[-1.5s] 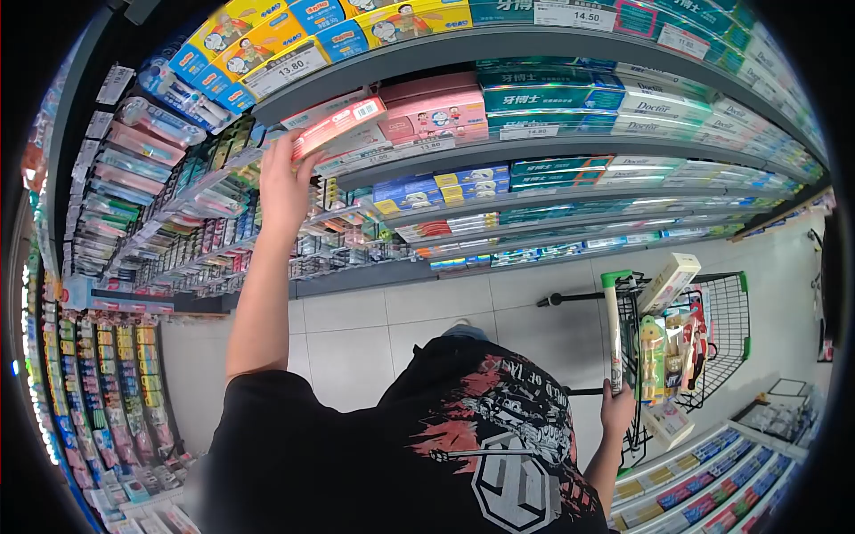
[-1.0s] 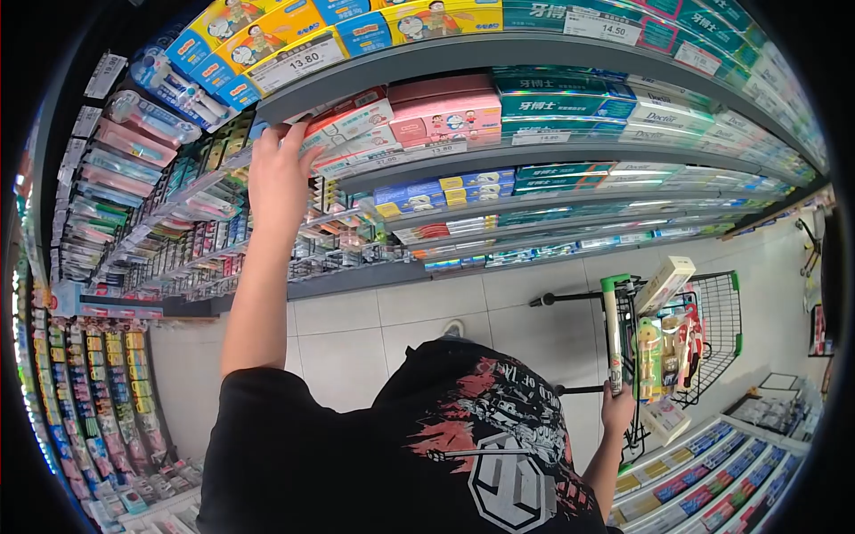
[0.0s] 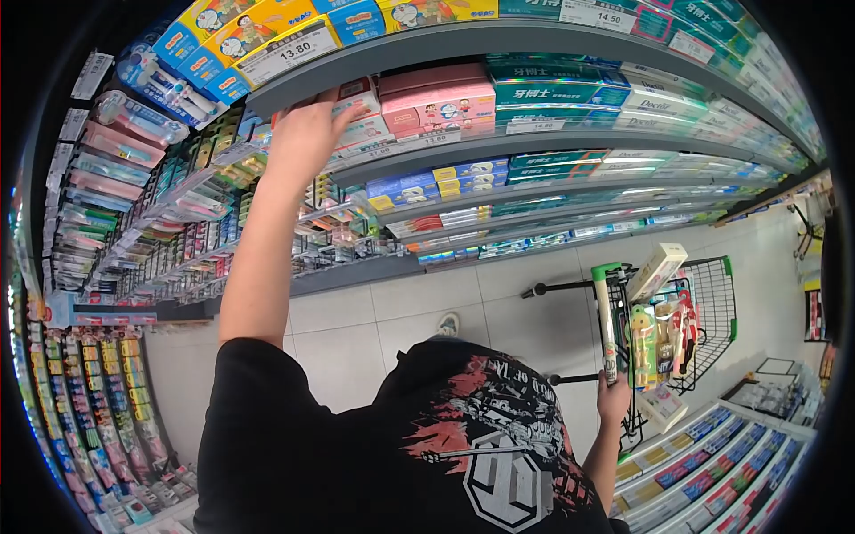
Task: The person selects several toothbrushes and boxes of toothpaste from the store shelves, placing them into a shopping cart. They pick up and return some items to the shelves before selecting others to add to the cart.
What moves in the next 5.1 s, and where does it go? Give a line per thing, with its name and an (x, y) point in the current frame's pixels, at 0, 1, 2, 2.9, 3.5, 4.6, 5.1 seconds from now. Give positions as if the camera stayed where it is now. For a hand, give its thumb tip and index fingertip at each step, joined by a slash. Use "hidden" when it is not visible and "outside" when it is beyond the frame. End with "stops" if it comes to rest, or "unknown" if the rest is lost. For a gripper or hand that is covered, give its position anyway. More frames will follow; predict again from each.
shopping cart with green corners: (663, 336) (661, 340) (668, 344) (631, 382) (567, 426) (465, 431) (445, 418)
left hand: (360, 108)/(337, 83) (361, 109)/(333, 73) (566, 319)/(599, 291) (563, 370)/(545, 344) (507, 397)/(492, 377) (384, 403)/(372, 382) (350, 386)/(342, 373)
right hand: (603, 372)/(610, 382) (603, 372)/(611, 383) (599, 403)/(599, 407) (543, 434)/(552, 439) (500, 464)/(507, 465) (392, 467)/(396, 468) (351, 450)/(369, 457)

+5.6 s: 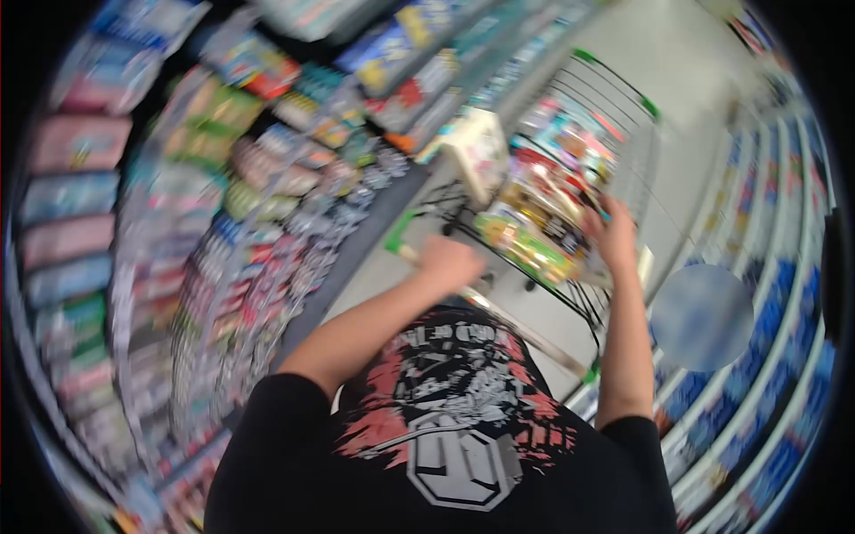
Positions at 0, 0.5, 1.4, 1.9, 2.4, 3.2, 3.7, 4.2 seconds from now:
shopping cart with green corners: (550, 194) (517, 204) (427, 257) (432, 252) (426, 251) (441, 240) (434, 260) (439, 281)
red and yellow toothbrush pack with a man's picture: (561, 178) (570, 178) (250, 301) (198, 344) (171, 358) (175, 358) (169, 357) (151, 357)
left hand: (477, 269)/(460, 272) (478, 296)/(463, 296) (246, 320)/(246, 301) (203, 352)/(194, 342) (174, 360)/(169, 355) (179, 361)/(175, 356) (174, 359)/(170, 354) (148, 355)/(147, 352)
right hand: (591, 211)/(601, 201) (594, 217)/(593, 215) (387, 301)/(390, 279) (399, 301)/(412, 300) (395, 299)/(409, 302) (414, 297)/(424, 294) (400, 304)/(416, 302) (394, 320)/(414, 314)

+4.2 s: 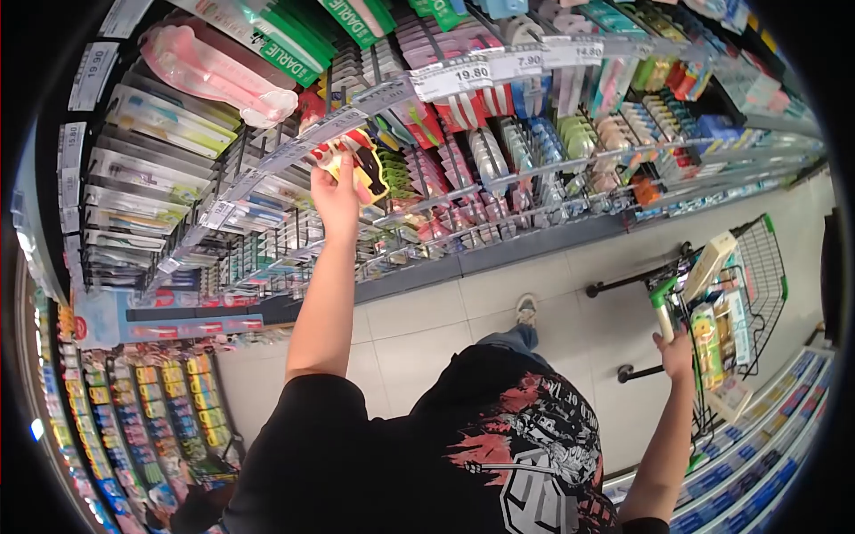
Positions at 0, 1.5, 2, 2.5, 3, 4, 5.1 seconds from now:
shopping cart with green corners: (717, 327) (710, 347) (704, 355) (695, 344) (691, 343) (692, 345) (705, 323)
red and yellow toothbrush pack with a man's picture: (353, 163) (370, 141) (370, 141) (370, 141) (370, 141) (370, 141) hidden
blue and white flat box: (737, 328) (737, 328) (737, 328) (737, 328) (690, 319) (700, 317) (709, 321)
white toothbrush pack with yellow label: hidden hidden hidden hidden hidden (683, 347) (702, 327)
left hand: (346, 156)/(341, 153) (418, 186)/(419, 193) (624, 303)/(608, 291) (612, 300)/(594, 284) (612, 303)/(594, 283) (612, 298)/(597, 279) (624, 288)/(614, 273)
right hand: (656, 336)/(665, 340) (630, 360)/(634, 360) (597, 357)/(611, 360) (683, 373)/(700, 364) (684, 374)/(694, 371) (703, 368)/(710, 357) (694, 358)/(705, 349)

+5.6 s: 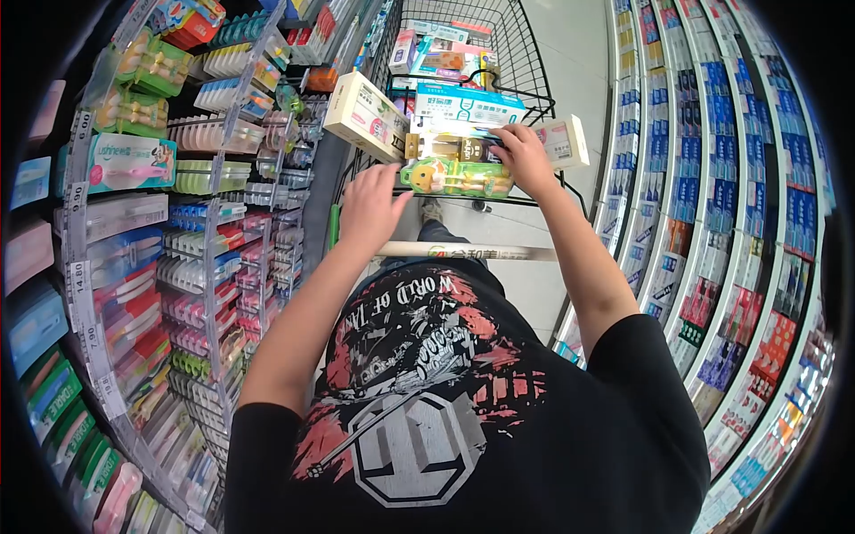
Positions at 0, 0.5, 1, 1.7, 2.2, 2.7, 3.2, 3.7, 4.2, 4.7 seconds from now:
green cartoon children's toothbrush pack: (457, 178) (456, 181) (457, 179) (457, 175) (435, 150) (364, 121) (222, 66) (191, 58) (181, 47) (182, 60)
gold and black toothbrush pack: (457, 148) (457, 148) (456, 150) (496, 101) (470, 143) (408, 179) (467, 175) (476, 211) (471, 193) (476, 192)
left hand: (406, 192)/(392, 165) (430, 184)/(411, 171) (431, 178)/(411, 167) (425, 165)/(414, 164) (396, 115)/(404, 120) (348, 105)/(354, 96) (219, 39)/(204, 33) (180, 36)/(159, 41) (176, 33)/(150, 44) (167, 35)/(141, 56)
right hand: (494, 149)/(493, 133) (493, 157)/(494, 139) (495, 159)/(495, 140) (520, 129)/(519, 118) (508, 145)/(500, 146) (446, 175)/(434, 174) (499, 193)/(503, 181) (497, 226)/(506, 210) (493, 220)/(504, 206) (494, 214)/(505, 202)

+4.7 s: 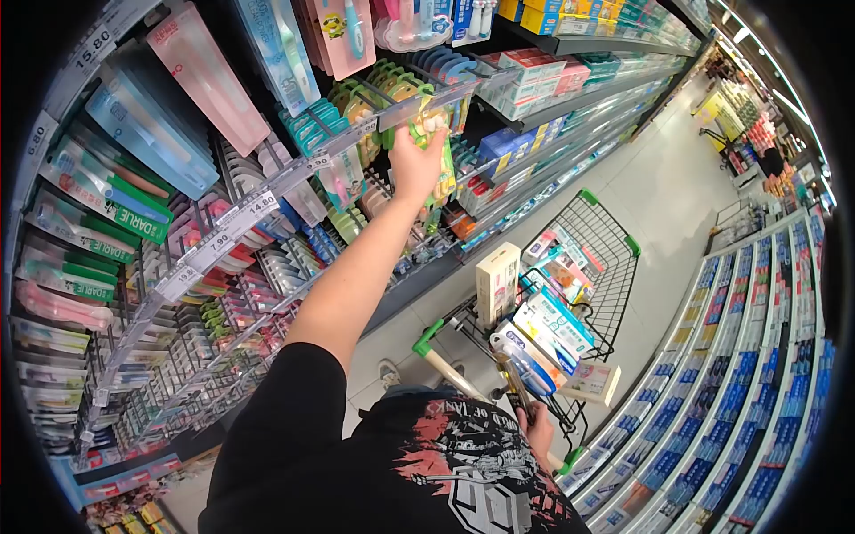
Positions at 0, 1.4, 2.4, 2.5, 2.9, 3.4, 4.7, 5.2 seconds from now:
shopping cart with green corners: (550, 318) (553, 318) (517, 350) (510, 357) (481, 402) (444, 437) (343, 494) (298, 508)
green cartoon children's toothbrush pack: (430, 150) (408, 130) (408, 130) (408, 130) (408, 130) (408, 130) hidden hidden
gold and black toothbrush pack: (514, 388) (569, 374) (577, 402) (572, 409) (533, 435) (492, 465) (404, 514) (369, 530)
left hand: (446, 130)/(417, 117) (476, 383)/(457, 381) (463, 400)/(444, 387) (458, 405)/(438, 392) (430, 427)/(408, 413) (393, 455)/(372, 440) (321, 497)/(311, 480) (290, 512)/(284, 498)
right hand: (519, 410)/(531, 406) (546, 403)/(560, 394) (551, 420)/(563, 423) (545, 426)/(558, 428) (511, 451)/(525, 452) (471, 482)/(484, 482) (390, 527)/(407, 525) outside

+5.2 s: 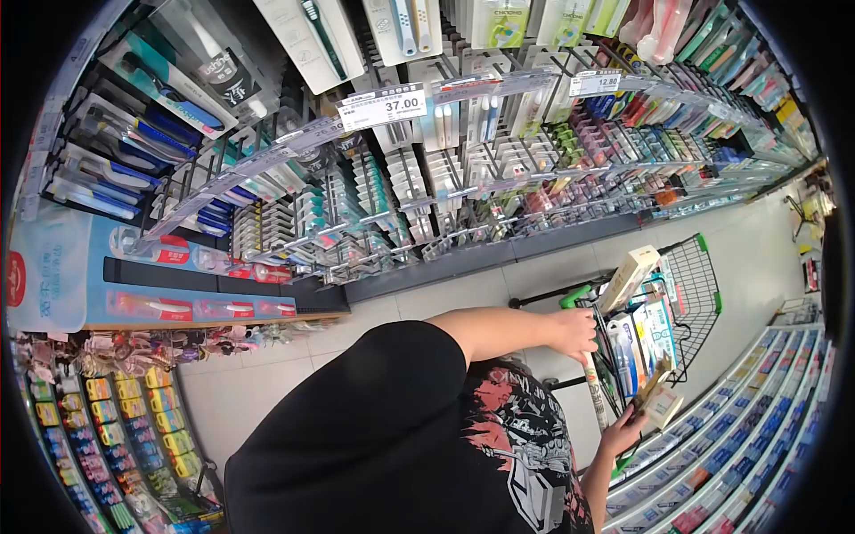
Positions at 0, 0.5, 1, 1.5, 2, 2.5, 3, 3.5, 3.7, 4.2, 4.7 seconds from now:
shopping cart with green corners: (648, 336) (632, 348) (629, 345) (632, 345) (632, 342) (632, 341) (631, 343) (633, 342) (634, 342) (635, 342) (643, 344)
gold and black toothbrush pack: (651, 388) (588, 323) (378, 199) (343, 193) (349, 193) (338, 178) (333, 159) (343, 150) (346, 149) (348, 141) (348, 141)
left hand: (583, 366)/(583, 346) (576, 339)/(581, 317) (375, 203)/(369, 194) (338, 187)/(332, 178) (343, 189)/(337, 181) (336, 174)/(338, 168) (327, 139)/(324, 135) (337, 136)/(333, 134) (341, 148)/(338, 145) (453, 249)/(444, 238) (567, 335)/(569, 306)
right hand: (632, 407)/(641, 408) (568, 367)/(578, 354) (563, 380)/(579, 361) (562, 378)/(577, 366) (563, 378)/(579, 365) (563, 377)/(579, 365) (562, 378)/(579, 365) (563, 378)/(579, 365) (563, 379)/(579, 366) (576, 414)/(584, 421) (571, 406)/(574, 409)

